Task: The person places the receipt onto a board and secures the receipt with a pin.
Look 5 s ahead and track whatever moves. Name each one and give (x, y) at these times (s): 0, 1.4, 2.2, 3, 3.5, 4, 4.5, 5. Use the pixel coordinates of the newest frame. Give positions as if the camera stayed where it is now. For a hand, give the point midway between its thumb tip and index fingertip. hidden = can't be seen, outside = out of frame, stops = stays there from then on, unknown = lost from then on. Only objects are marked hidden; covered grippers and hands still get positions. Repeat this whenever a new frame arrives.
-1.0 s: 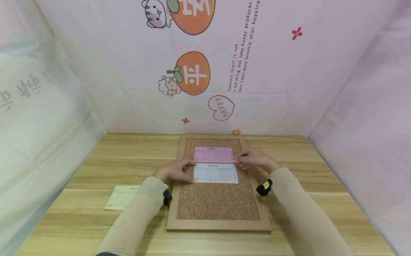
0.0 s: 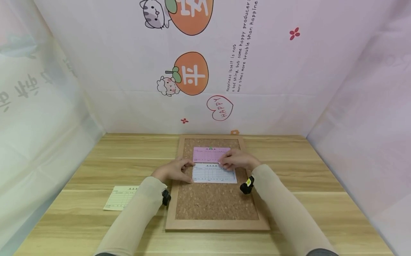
small white push pin: (220, 163) (212, 163) stops
right hand: (224, 163) (216, 163) stops

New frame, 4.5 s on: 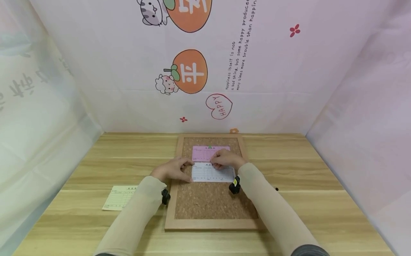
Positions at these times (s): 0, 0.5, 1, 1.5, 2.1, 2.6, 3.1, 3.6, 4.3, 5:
left hand: (197, 173) (197, 173) (197, 173) (197, 173) (197, 173) (197, 173) (196, 174) (197, 173) (195, 172) (175, 171)
right hand: (215, 162) (215, 162) (216, 161) (220, 160) (231, 161) (244, 166) (248, 174) (252, 177) (253, 177) unknown

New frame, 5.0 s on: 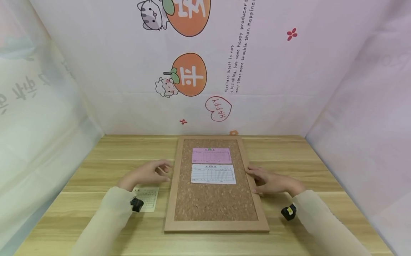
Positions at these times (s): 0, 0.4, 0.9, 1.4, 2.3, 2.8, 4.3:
yellow paper receipt: (143, 198) (143, 198) (143, 198) (143, 198) (143, 198) (130, 200) (131, 199)
left hand: (175, 173) (163, 176) (145, 180) (132, 183) (122, 193) stops

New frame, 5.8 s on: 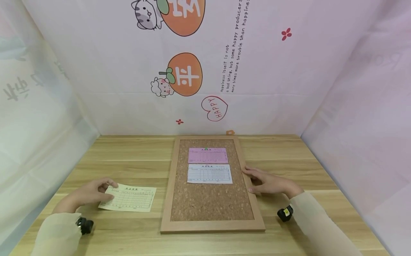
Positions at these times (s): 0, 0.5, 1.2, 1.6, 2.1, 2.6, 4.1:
yellow paper receipt: (128, 198) (130, 198) (133, 192) (133, 188) (136, 184) (138, 177) (169, 181)
left hand: (120, 193) (121, 190) (123, 181) (123, 176) (124, 172) (124, 167) (156, 171)

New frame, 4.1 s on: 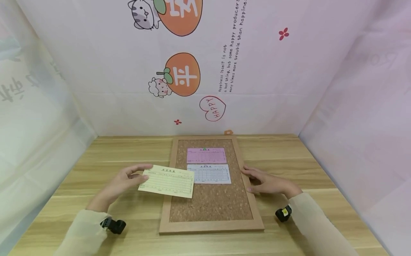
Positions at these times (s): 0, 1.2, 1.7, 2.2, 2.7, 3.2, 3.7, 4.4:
yellow paper receipt: (168, 181) (191, 185) (196, 186) (199, 186) (202, 189) (205, 190) (206, 192) (208, 197)
left hand: (154, 172) (177, 177) (181, 177) (184, 178) (188, 180) (190, 185) (190, 188) (192, 195)

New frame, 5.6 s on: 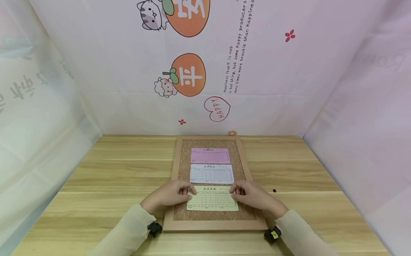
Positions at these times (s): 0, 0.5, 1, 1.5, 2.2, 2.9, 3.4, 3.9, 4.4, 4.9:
right hand: (236, 195) (236, 195) (235, 195) (235, 195) (237, 193) (255, 184) (266, 181) (275, 181) (279, 188) (279, 189)

